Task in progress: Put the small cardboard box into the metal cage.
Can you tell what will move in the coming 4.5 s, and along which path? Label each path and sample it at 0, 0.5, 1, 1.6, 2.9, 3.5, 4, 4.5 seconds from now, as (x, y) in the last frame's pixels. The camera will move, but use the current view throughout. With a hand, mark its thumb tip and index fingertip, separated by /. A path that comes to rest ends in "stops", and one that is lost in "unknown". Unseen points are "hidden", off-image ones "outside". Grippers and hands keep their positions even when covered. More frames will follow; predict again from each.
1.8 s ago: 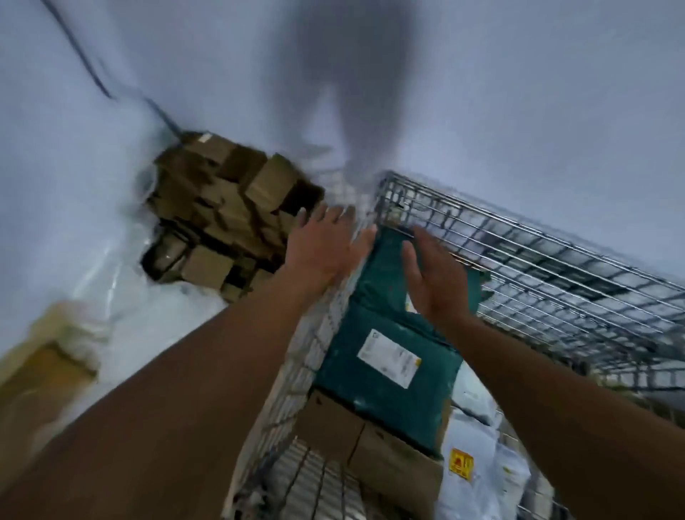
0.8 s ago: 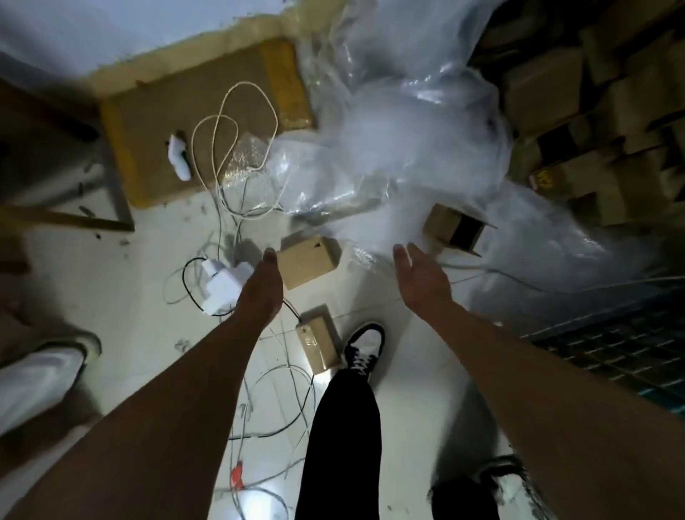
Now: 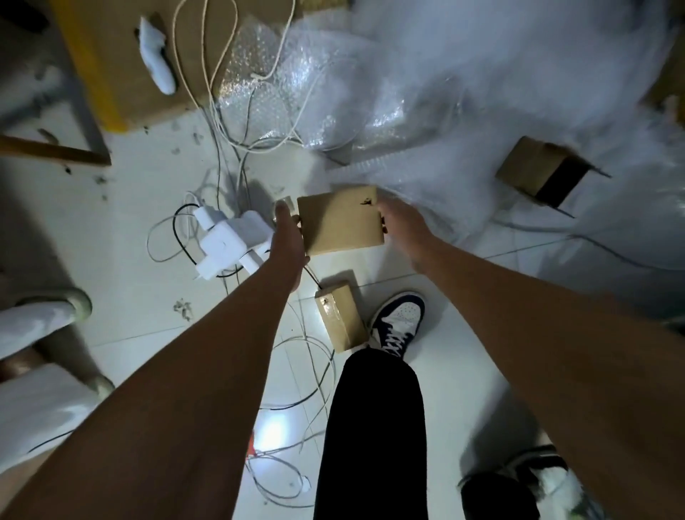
wider small cardboard box: (340, 220) (654, 60) hidden hidden outside hidden hidden hidden
left hand: (281, 203)/(309, 216) outside/(608, 33) unknown
right hand: (379, 205)/(370, 215) outside unknown

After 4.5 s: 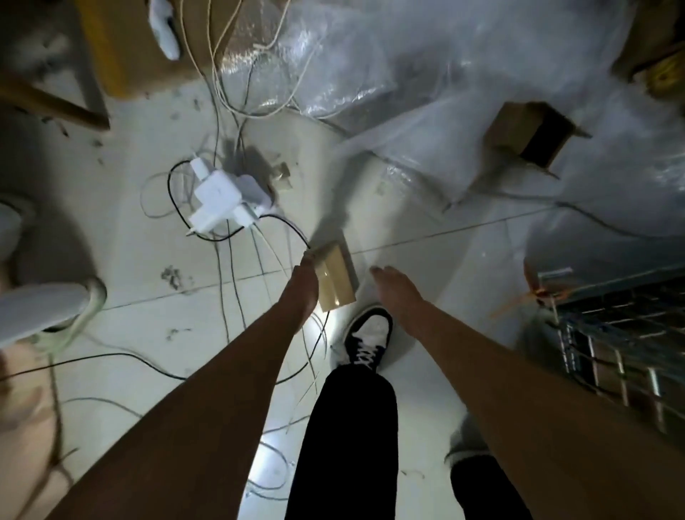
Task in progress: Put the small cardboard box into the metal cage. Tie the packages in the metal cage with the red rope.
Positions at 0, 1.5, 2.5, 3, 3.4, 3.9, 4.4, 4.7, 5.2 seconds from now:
narrow taped cardboard box: (334, 276) (452, 145) hidden outside outside outside stops
left hand: (305, 258)/(311, 262) (424, 115)/(459, 134) unknown
right hand: (375, 272)/(380, 275) (492, 128)/(464, 137) unknown

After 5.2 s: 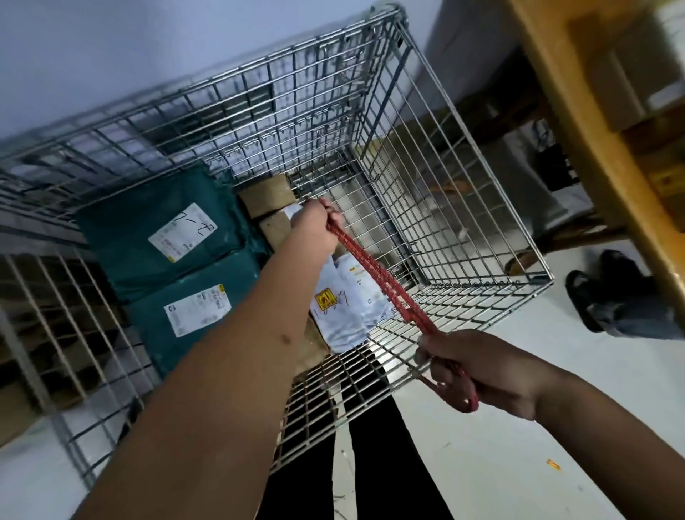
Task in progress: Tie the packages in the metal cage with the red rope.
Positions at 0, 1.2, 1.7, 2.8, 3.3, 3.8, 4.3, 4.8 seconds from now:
red rope: (390, 287) (258, 296) (340, 307) (389, 317) (376, 320) (194, 187) (183, 201) (157, 142)
left hand: (326, 217)/(324, 205) (45, 151)/(80, 151) (187, 229)/(246, 230) (290, 278)/(339, 268) (181, 233)/(259, 215) (0, 171)/(97, 166) (41, 149)/(105, 155) (121, 126)/(184, 181)
right hand: (418, 341)/(417, 365) (387, 395)/(420, 406) (430, 380)/(441, 409) (426, 381)/(418, 392) (449, 408)/(461, 439) (307, 211)/(307, 244) (273, 234)/(274, 254) (192, 184)/(191, 128)

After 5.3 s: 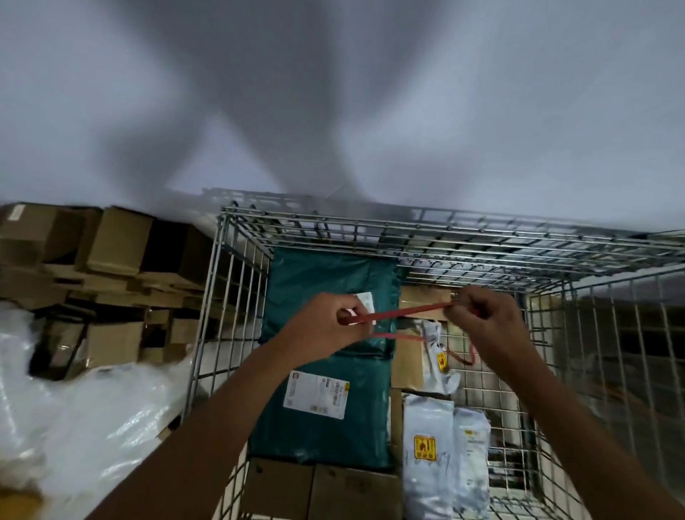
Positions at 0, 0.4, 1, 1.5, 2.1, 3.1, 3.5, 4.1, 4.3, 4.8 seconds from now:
red rope: (407, 311) (461, 306) (358, 298) (443, 358) (432, 320) (357, 237) (357, 239) (356, 254) (361, 273) (343, 375)
left hand: (376, 325)/(372, 320) (315, 303)/(307, 306) (365, 311)/(367, 317) (352, 271)/(354, 269) (344, 245)/(348, 253) (300, 311)/(307, 311) (287, 437)/(303, 390) outside outside outside
right hand: (447, 310)/(463, 326) (642, 322)/(612, 336) (356, 302)/(351, 309) (356, 278)/(349, 293) (373, 240)/(368, 252) (375, 264)/(374, 264) (395, 299)/(397, 306) (417, 395)/(413, 413) (402, 451)/(402, 468) outside

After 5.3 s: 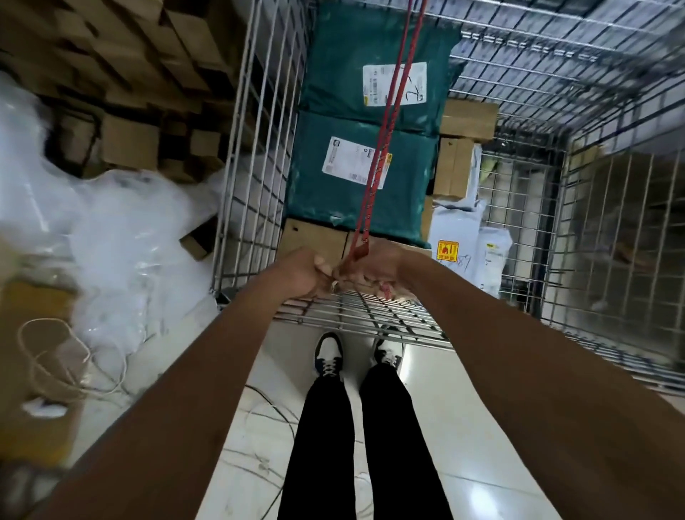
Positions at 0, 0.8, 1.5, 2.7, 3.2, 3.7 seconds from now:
red rope: (390, 123) (377, 151) (393, 127) (519, 48) (503, 95) (467, 127)
left hand: (326, 289)/(328, 284) (324, 265)/(333, 269) (324, 272)/(321, 279) (531, 306)/(512, 314) (494, 298)/(505, 302) (471, 291)/(476, 294)
right hand: (339, 276)/(343, 275) (330, 297)/(337, 292) (343, 286)/(355, 283) (525, 229)/(513, 237) (521, 260)/(514, 259) (498, 306)/(489, 301)

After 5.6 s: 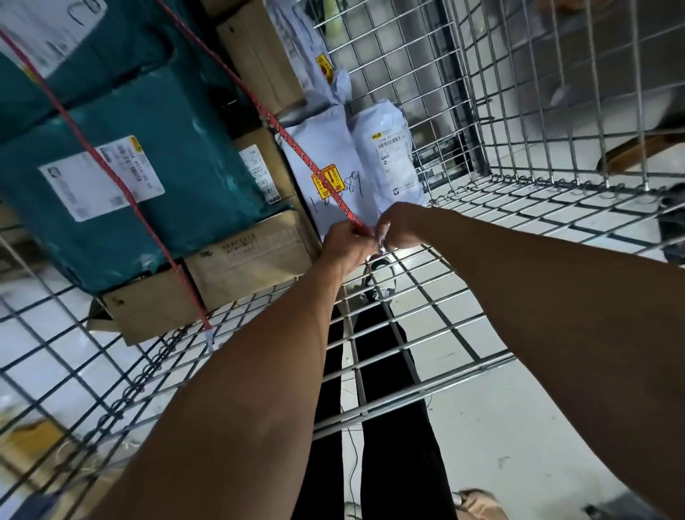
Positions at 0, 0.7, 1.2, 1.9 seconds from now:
red rope: (268, 116) (260, 119) (271, 119) (290, 126)
left hand: (372, 246)/(374, 241) (358, 246)/(362, 235) (359, 250)/(363, 240) (364, 232)/(364, 235)
right hand: (391, 243)/(384, 234) (371, 248)/(380, 248) (371, 257)/(372, 253) (378, 230)/(388, 224)

